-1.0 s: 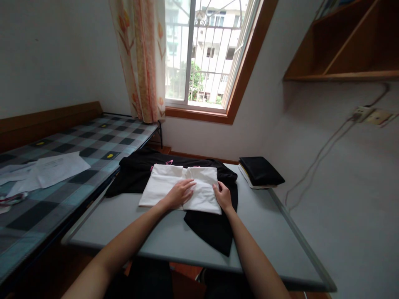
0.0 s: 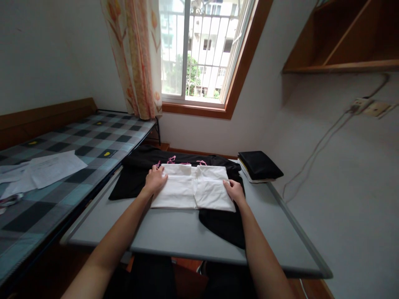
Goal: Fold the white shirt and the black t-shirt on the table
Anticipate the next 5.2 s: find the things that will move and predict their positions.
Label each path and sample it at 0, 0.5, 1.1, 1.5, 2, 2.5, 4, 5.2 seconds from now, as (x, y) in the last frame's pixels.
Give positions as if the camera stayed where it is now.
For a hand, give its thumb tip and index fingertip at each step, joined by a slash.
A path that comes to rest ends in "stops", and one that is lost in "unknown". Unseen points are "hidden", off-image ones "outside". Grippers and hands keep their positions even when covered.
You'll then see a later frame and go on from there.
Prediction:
white shirt: (193, 187) (191, 184) (175, 185) stops
right hand: (224, 181)/(223, 183) (209, 165)/(213, 153) (189, 179)/(190, 171) (184, 187)/(185, 175) (175, 175)/(176, 167) (176, 192)/(179, 176) (179, 195)/(175, 184) (179, 195)/(176, 184)

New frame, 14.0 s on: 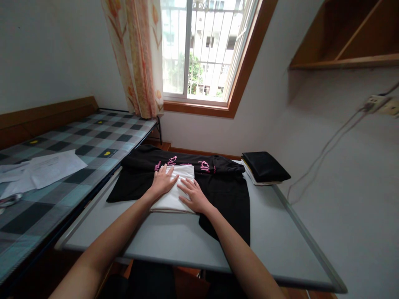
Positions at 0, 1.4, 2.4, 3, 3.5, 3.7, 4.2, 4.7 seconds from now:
white shirt: (175, 189) (175, 188) (185, 165) (192, 179) (192, 182) (203, 174) (256, 159) (300, 145)
left hand: (178, 176)/(174, 167) (167, 174)/(161, 177) (190, 158)/(194, 153) (176, 168)/(181, 165) (176, 168)/(179, 166) (174, 158)/(176, 156) (175, 180)/(176, 182) (175, 181)/(176, 183)
right hand: (180, 198)/(176, 186) (196, 186)/(192, 181) (208, 168)/(208, 161) (210, 174)/(207, 170) (190, 177)/(188, 170) (203, 165)/(202, 163) unknown

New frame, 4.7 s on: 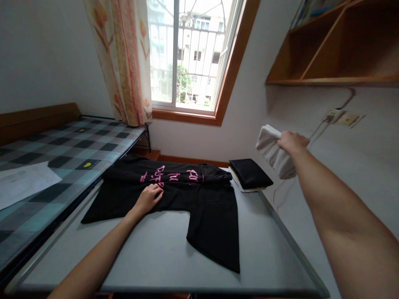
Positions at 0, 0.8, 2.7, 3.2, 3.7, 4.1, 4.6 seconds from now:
white shirt: (279, 153) hidden (250, 170) (253, 172) stops
black t-shirt with pink lettering: (177, 194) (177, 194) (177, 194) (177, 194) (177, 194) (178, 193) (179, 185)
left hand: (162, 193)/(163, 195) (163, 194)/(164, 195) (162, 193)/(163, 194) (162, 193)/(163, 195) (162, 194)/(164, 194) (145, 192)/(139, 181) (145, 183)/(138, 173)

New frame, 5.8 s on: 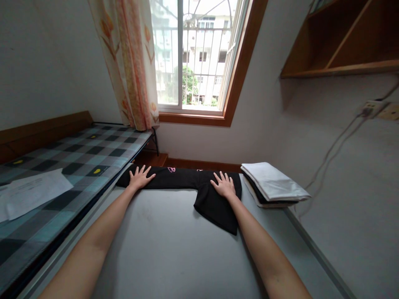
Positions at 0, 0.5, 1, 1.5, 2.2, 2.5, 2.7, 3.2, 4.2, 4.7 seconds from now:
black t-shirt with pink lettering: (186, 179) (185, 185) (185, 188) hidden hidden hidden hidden hidden hidden (184, 187)
right hand: (211, 181)/(214, 173) (213, 194)/(216, 184) (214, 198)/(218, 187) unknown

